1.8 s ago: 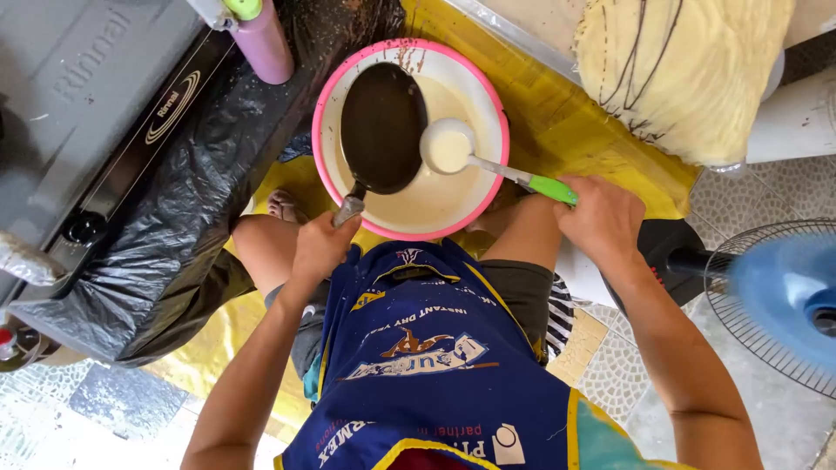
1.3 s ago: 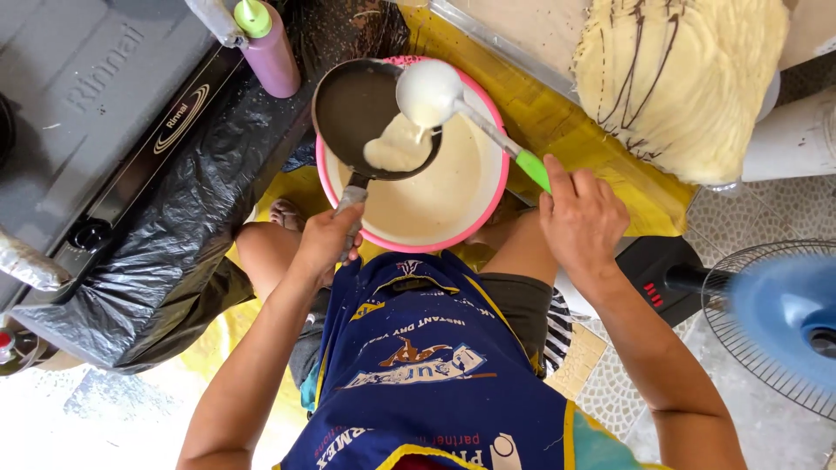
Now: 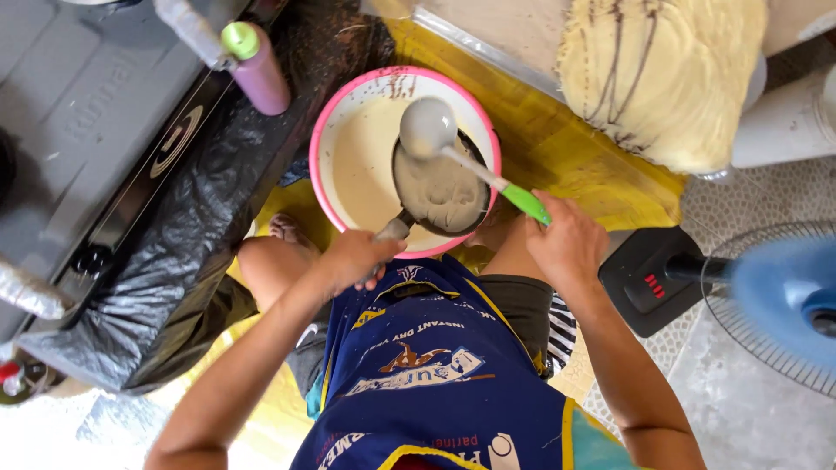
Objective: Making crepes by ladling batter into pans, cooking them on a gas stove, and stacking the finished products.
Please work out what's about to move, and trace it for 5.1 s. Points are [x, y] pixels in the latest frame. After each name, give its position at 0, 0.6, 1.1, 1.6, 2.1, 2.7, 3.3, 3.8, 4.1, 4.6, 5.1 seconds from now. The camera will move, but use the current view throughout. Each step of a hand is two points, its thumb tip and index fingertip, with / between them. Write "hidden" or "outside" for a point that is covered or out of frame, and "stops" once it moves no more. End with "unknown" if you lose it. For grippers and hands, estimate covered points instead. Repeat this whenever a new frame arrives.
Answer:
small black frying pan with wrapped handle: [440, 183] [465, 165] [418, 143] [402, 138] [417, 159] [410, 176] [404, 153] [396, 152] [372, 133] outside outside
small black frying pan with wrapped handle: [111, 3] [111, 3] [111, 3] [111, 3] [111, 3] [111, 3] [111, 3] [111, 3] outside outside [505, 5]
metal ladle with green handle: [470, 163] [501, 141] [498, 166] [518, 182] [462, 230] [472, 238] stops
purple squeeze bottle with green cap: [257, 70] [257, 70] [257, 70] [257, 70] [257, 70] [257, 70] [276, 117] [180, 161] stops
left hand: [400, 247]/[389, 262] [426, 274]/[420, 281] [386, 240]/[379, 257] [361, 236]/[332, 242] [356, 237]/[331, 244] [391, 252]/[385, 272] [390, 240]/[388, 256] [382, 237]/[384, 248] [367, 220]/[359, 244] [165, 8]/[197, 36] outside/[180, 24]
right hand: [532, 215]/[537, 191] [574, 209]/[568, 182] [565, 226]/[573, 202] [566, 233]/[571, 211] [484, 253]/[474, 236] [294, 133]/[301, 38] [261, 149]/[278, 81] [167, 172]/[160, 77] [168, 10]/[180, 49] outside/[389, 1] [549, 148]/[516, 135]

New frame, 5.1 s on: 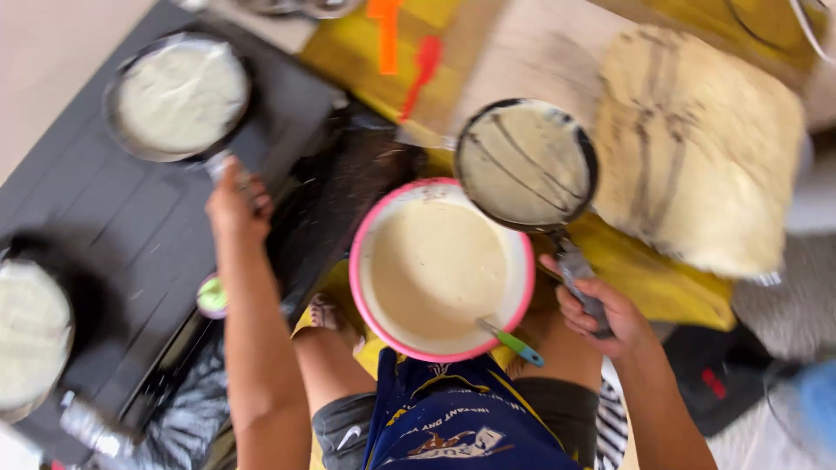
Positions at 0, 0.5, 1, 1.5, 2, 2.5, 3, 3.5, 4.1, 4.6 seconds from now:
small black frying pan with wrapped handle: [525, 164] [724, 57] [677, 61] [612, 66] [400, 149] [306, 212] [335, 210] [243, 233] [216, 365] [424, 317]
purple squeeze bottle with green cap: [214, 296] [214, 296] [214, 296] [214, 296] [214, 296] [214, 296] [214, 296] [260, 305] [326, 317] [484, 356]
left hand: [233, 159]/[242, 174] [350, 276]/[397, 293] [383, 317]/[409, 327] [429, 358]/[436, 367] [482, 317]/[444, 268] [386, 339]/[381, 335] [392, 332]/[387, 329] [344, 375]/[346, 366] [300, 449]/outside [424, 396]/[424, 414]
right hand: [577, 285]/[543, 265] [700, 161]/[741, 118] [719, 153]/[736, 90] [725, 81]/[679, 27] [473, 263]/[471, 285] [631, 119]/[631, 130] [658, 120]/[648, 121] [432, 250]/[424, 223] [320, 338]/[328, 267] [493, 365]/[496, 318]

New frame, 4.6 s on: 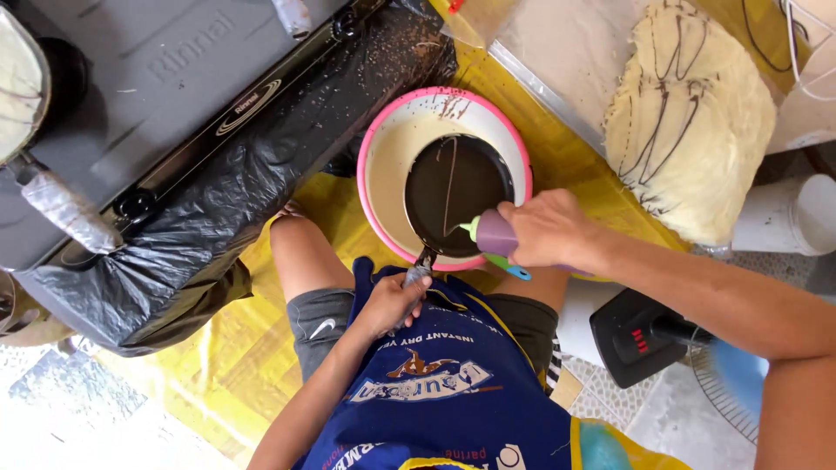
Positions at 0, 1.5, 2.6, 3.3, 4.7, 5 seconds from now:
small black frying pan with wrapped handle: [458, 195] [416, 146] [427, 146] [434, 118] [462, 163] [489, 183]
metal ladle with green handle: [503, 264] [497, 245] [514, 179] [509, 183] [524, 225] [492, 246]
purple squeeze bottle with green cap: [512, 236] [277, 120] stops
left hand: [429, 281]/[423, 299] [379, 271]/[356, 280] [396, 221]/[391, 245] [424, 223]/[427, 243] [399, 243]/[369, 248] [407, 240]/[378, 250]
right hand: [511, 253]/[519, 215] [511, 256]/[513, 257] [571, 236]/[564, 208] [575, 248]/[569, 218] [560, 265]/[559, 248] [525, 275]/[515, 260]

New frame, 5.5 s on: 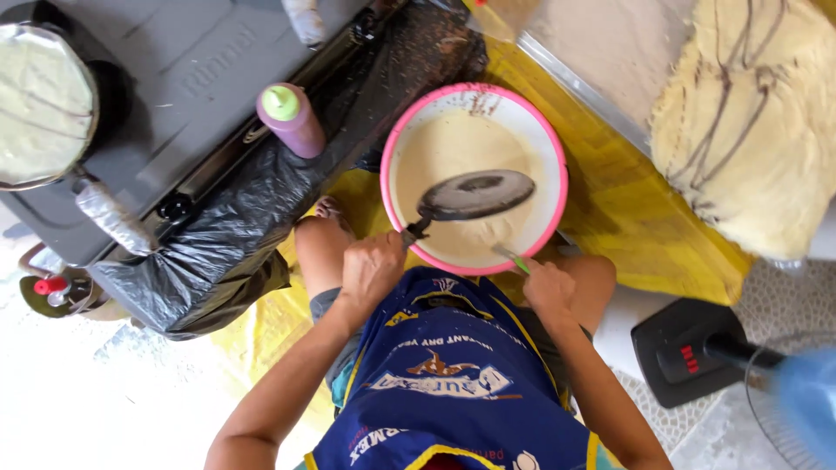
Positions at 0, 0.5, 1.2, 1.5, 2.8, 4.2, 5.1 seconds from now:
small black frying pan with wrapped handle: [477, 195] [467, 179] [176, 72] [36, 103] [73, 111] stops
small black frying pan with wrapped handle: [31, 107] [31, 107] outside [365, 43] [803, 15] [446, 195] [250, 154]
metal ladle with green handle: [508, 253] [523, 263] stops
purple squeeze bottle with green cap: [291, 121] [291, 121] [291, 121] [291, 121] [291, 121] [504, 235] [409, 115]
left hand: [404, 244]/[391, 250] [389, 234]/[383, 238] [226, 169]/[245, 188] [103, 180]/[142, 195] [217, 265]/[200, 264] [412, 297]/[405, 313] [306, 313]/[309, 324]
right hand: [526, 275]/[524, 259] [293, 234]/[285, 219] [91, 114]/[59, 128] [447, 201]/[448, 227] [768, 95]/[806, 56] [481, 250]/[496, 205] [388, 144]/[422, 80]

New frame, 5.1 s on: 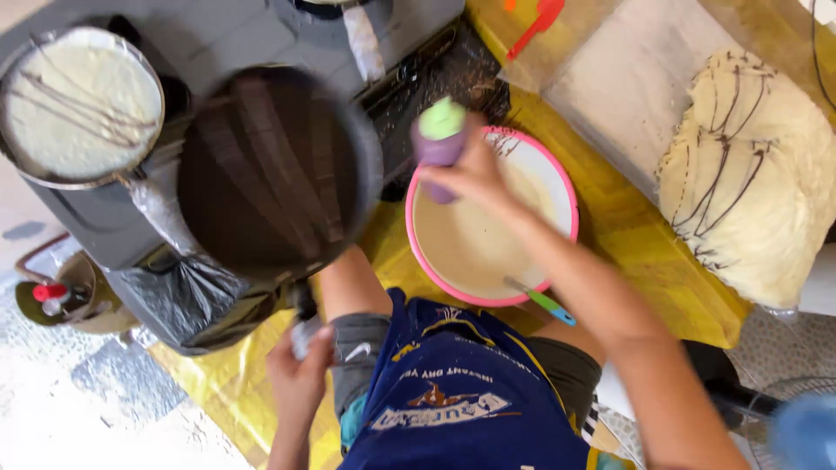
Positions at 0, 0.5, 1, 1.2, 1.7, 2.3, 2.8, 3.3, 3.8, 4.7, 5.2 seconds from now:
small black frying pan with wrapped handle: [277, 174] [307, 190] [468, 212] [469, 201] [486, 198] [472, 175] [518, 215] [544, 229] [560, 224] [526, 220] [518, 216]
metal ladle with green handle: [541, 300] [549, 281] [558, 261] [585, 255] [553, 236] [570, 204] [565, 222] [606, 226] [572, 231] [539, 285] [517, 288]
purple squeeze bottle with green cap: [440, 150] [385, 149] [334, 147] stops
left hand: [326, 331]/[327, 343] [343, 343]/[346, 351] [420, 291]/[400, 294] [414, 275]/[389, 277] [436, 253]/[428, 272] [438, 274]/[444, 289] [470, 254]/[462, 277] [473, 293]/[464, 308] [485, 306]/[479, 319] [445, 276]/[416, 280] [432, 263]/[425, 269]
right hand: [419, 174]/[454, 120] [428, 230]/[437, 200] [584, 278]/[585, 278] [629, 285]/[629, 287] [602, 296]/[603, 267] [630, 273]/[626, 245] [608, 291]/[613, 260] [622, 298]/[635, 269] [614, 301]/[623, 275] [561, 317]/[555, 301] [531, 312]/[528, 301]

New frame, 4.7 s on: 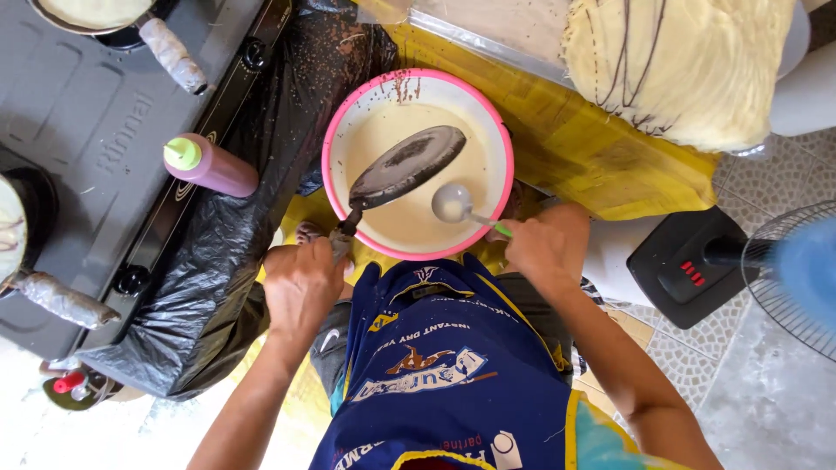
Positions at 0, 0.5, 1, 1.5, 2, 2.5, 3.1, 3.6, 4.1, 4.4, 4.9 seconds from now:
small black frying pan with wrapped handle: [91, 8] [91, 8] [91, 8] outside outside outside outside [102, 98] [39, 293] [198, 234] [379, 200]
small black frying pan with wrapped handle: [408, 166] [404, 163] [391, 152] [308, 95] outside outside stops
metal ladle with green handle: [478, 218] [470, 226] [489, 232] [489, 232] [489, 232] [489, 232] [489, 232] [489, 232] [489, 232] [489, 232] hidden
purple squeeze bottle with green cap: [212, 166] [212, 166] [212, 166] [212, 166] [212, 166] [212, 166] [212, 166] [223, 159] [235, 152] [411, 177] [505, 233]
left hand: [353, 251]/[322, 266] [342, 242]/[340, 250] [365, 243]/[348, 246] [333, 196]/[338, 226] [173, 34]/[200, 57] [284, 153]/[349, 156] [380, 213]/[403, 214] [335, 248]/[322, 243] [262, 341]/[269, 362] [336, 305]/[339, 334] [421, 281]/[414, 296]
right hand: [510, 241]/[502, 227] [489, 245]/[486, 234] [307, 110]/[301, 87] outside/[166, 13] [531, 91]/[502, 97] [640, 46]/[642, 32] [687, 16]/outside [341, 233]/[337, 232] [233, 169]/[238, 118] [388, 206]/[401, 146] [479, 246]/[502, 201]

